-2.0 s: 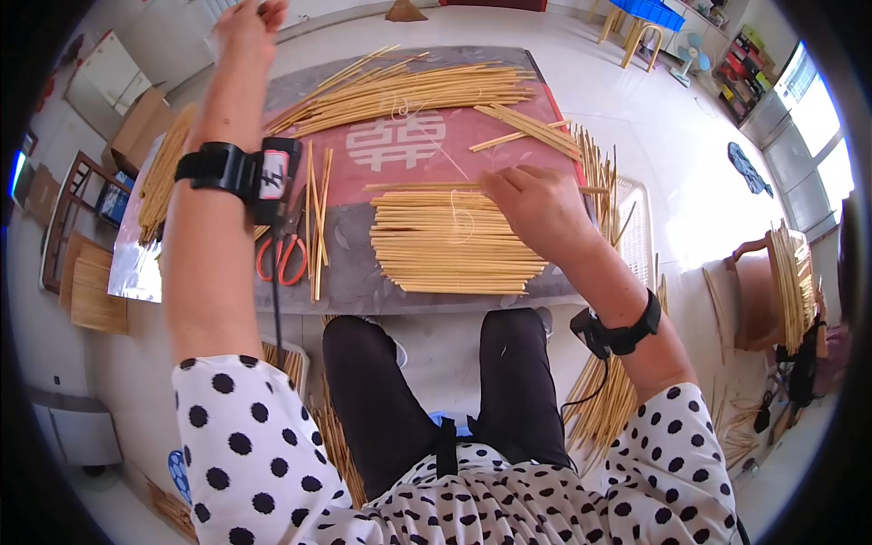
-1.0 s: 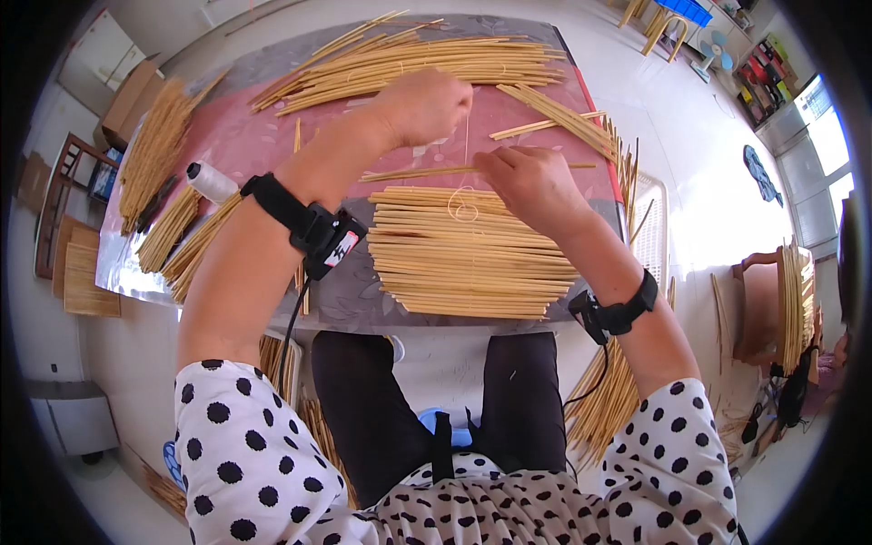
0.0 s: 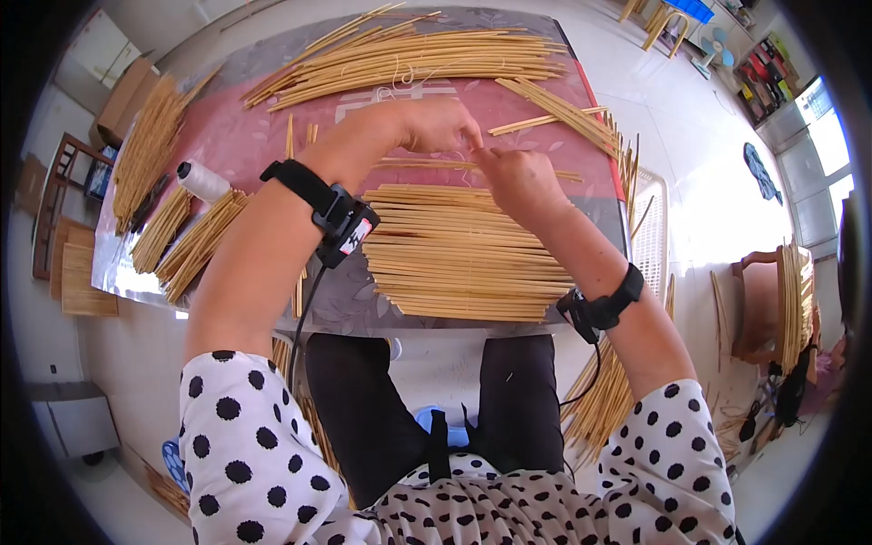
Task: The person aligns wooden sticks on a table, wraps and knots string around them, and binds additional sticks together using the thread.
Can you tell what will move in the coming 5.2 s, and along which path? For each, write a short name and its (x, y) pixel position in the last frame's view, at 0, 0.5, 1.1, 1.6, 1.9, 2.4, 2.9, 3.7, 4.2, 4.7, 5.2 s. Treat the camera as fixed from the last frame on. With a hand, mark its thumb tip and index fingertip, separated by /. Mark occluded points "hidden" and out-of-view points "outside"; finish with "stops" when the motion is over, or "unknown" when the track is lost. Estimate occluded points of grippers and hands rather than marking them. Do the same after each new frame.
white string: (406, 84) (461, 136) (461, 150) (464, 139) (461, 136) (463, 136) (459, 134) (461, 137) (454, 136) (405, 105) (405, 105)
single wooden stick: (477, 166) (479, 170) (478, 169) (478, 174) (478, 179) (477, 183) (475, 180) (479, 184) hidden hidden hidden
left hand: (460, 154)/(473, 149) (449, 137)/(456, 136) (459, 165)/(466, 160) (453, 126)/(452, 124) (450, 120)/(448, 122) (454, 114)/(452, 117) (452, 122)/(450, 124) (450, 115)/(448, 116) (440, 113)/(451, 95) (464, 232)/(457, 172) (463, 237)/(449, 173)
right hand: (492, 174)/(480, 162) (492, 176)/(487, 170) (493, 174)/(482, 164) (485, 180)/(485, 174) (482, 182)/(481, 177) (492, 182)/(487, 181) (488, 174)/(481, 169) (448, 245)/(470, 185) (456, 253)/(474, 189) unknown

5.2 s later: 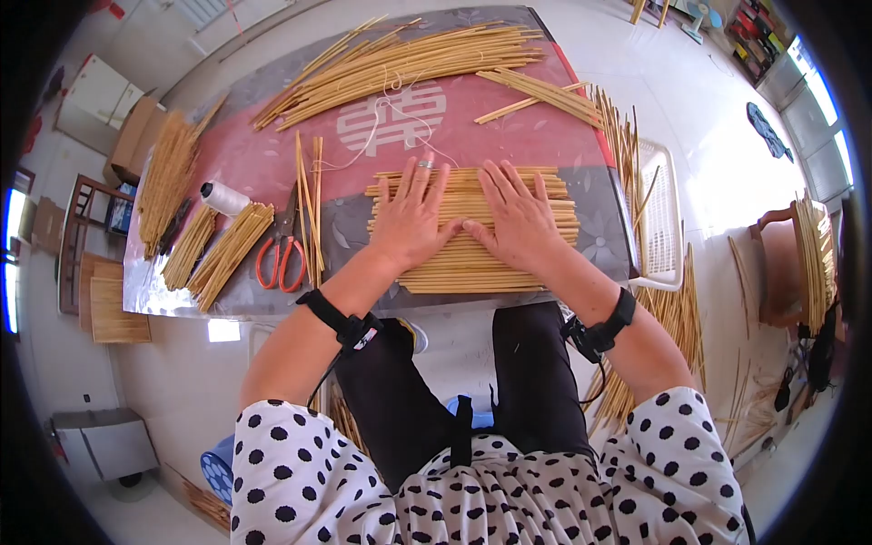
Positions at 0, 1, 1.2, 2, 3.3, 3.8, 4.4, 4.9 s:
left hand: (459, 219)/(438, 163) (446, 165)/(449, 154) (453, 153)/(453, 150) (449, 158)/(452, 153) (465, 235)/(438, 180) (466, 236)/(439, 179) unknown
right hand: (468, 223)/(487, 169) (468, 228)/(488, 170) (467, 231)/(489, 170) (450, 222)/(475, 165) (482, 224)/(502, 172) (482, 224)/(503, 173) (480, 220)/(501, 171) (563, 125)/(570, 91)

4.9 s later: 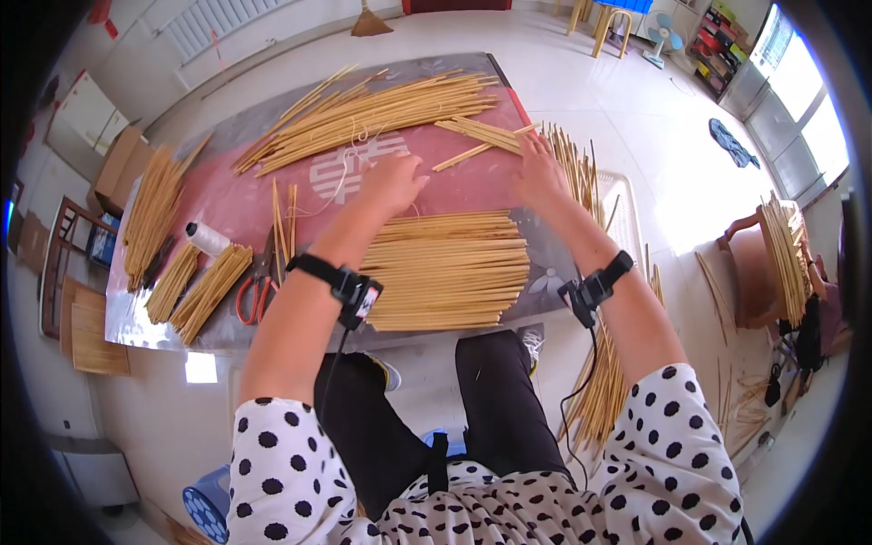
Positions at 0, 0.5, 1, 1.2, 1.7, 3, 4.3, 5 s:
pair of wooden sticks: (482, 147) (486, 148) (457, 142) (459, 149) (392, 169) (447, 389) (467, 406) (490, 396)
small bunch of wooden sticks: (486, 134) (482, 139) (460, 132) (450, 138) (467, 111) (486, 186) stops
left hand: (426, 181)/(417, 162) (437, 173)/(434, 169) (404, 182)/(399, 175) (400, 188)/(398, 181) (372, 241)/(377, 240) (409, 457)/(408, 455) (433, 470)/(437, 465) (439, 455)/(434, 462)
right hand: (512, 167)/(519, 135) (517, 154)/(518, 144) (492, 156)/(497, 158) (485, 171)/(493, 182) (490, 158)/(492, 169) (426, 428)/(425, 422) (442, 438)/(443, 432) (448, 415)/(459, 416)

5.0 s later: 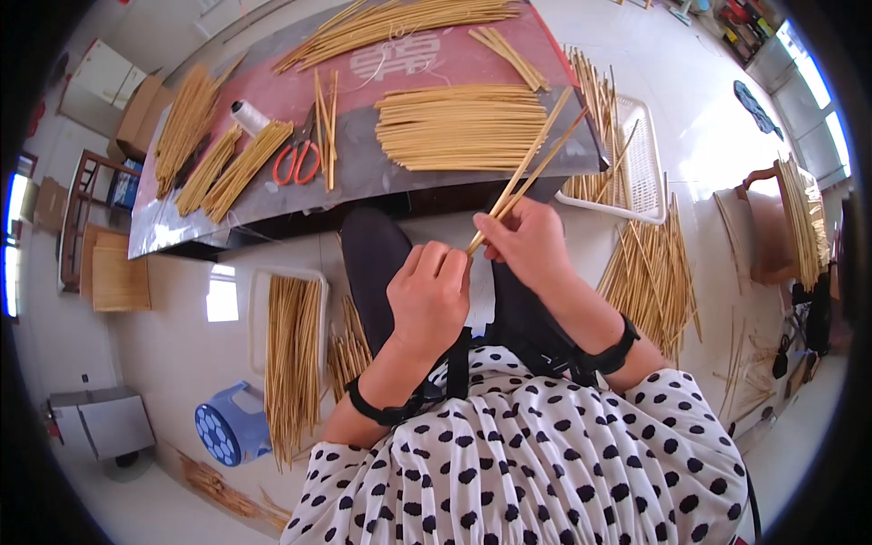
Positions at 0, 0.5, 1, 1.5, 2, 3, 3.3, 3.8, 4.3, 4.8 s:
pair of wooden sticks: (518, 188) (510, 183) (477, 179) (432, 197) (448, 220) (450, 225) (449, 225) (453, 208) (446, 220) (454, 216)
left hand: (466, 264)/(463, 265) (460, 278)/(459, 280) (444, 283)/(438, 287) (406, 212)/(392, 213) (400, 188)/(408, 189) (391, 193)/(395, 195) (385, 190)/(379, 196) (390, 199)/(382, 213) (391, 188)/(382, 187) (394, 197)/(391, 196)
right hand: (477, 219)/(487, 226) (475, 229)/(490, 238) (452, 228)/(475, 234) (446, 256)/(465, 253) (466, 262)/(475, 262) (462, 258)/(488, 263) (464, 257)/(491, 264) (469, 249)/(490, 254) stops

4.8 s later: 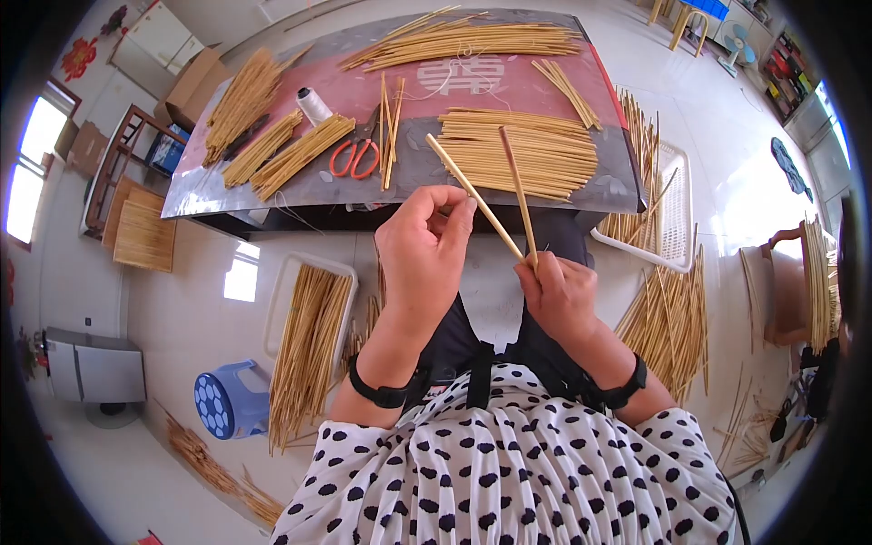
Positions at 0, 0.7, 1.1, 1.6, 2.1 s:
pair of wooden sticks: (511, 229) (580, 191) (749, 199) hidden hidden
left hand: (464, 202)/(460, 201) (501, 280)/(498, 280) (276, 228)/(254, 130) unknown
right hand: (516, 265)/(534, 270) (564, 226)/(573, 229) (772, 189)/(748, 163) unknown

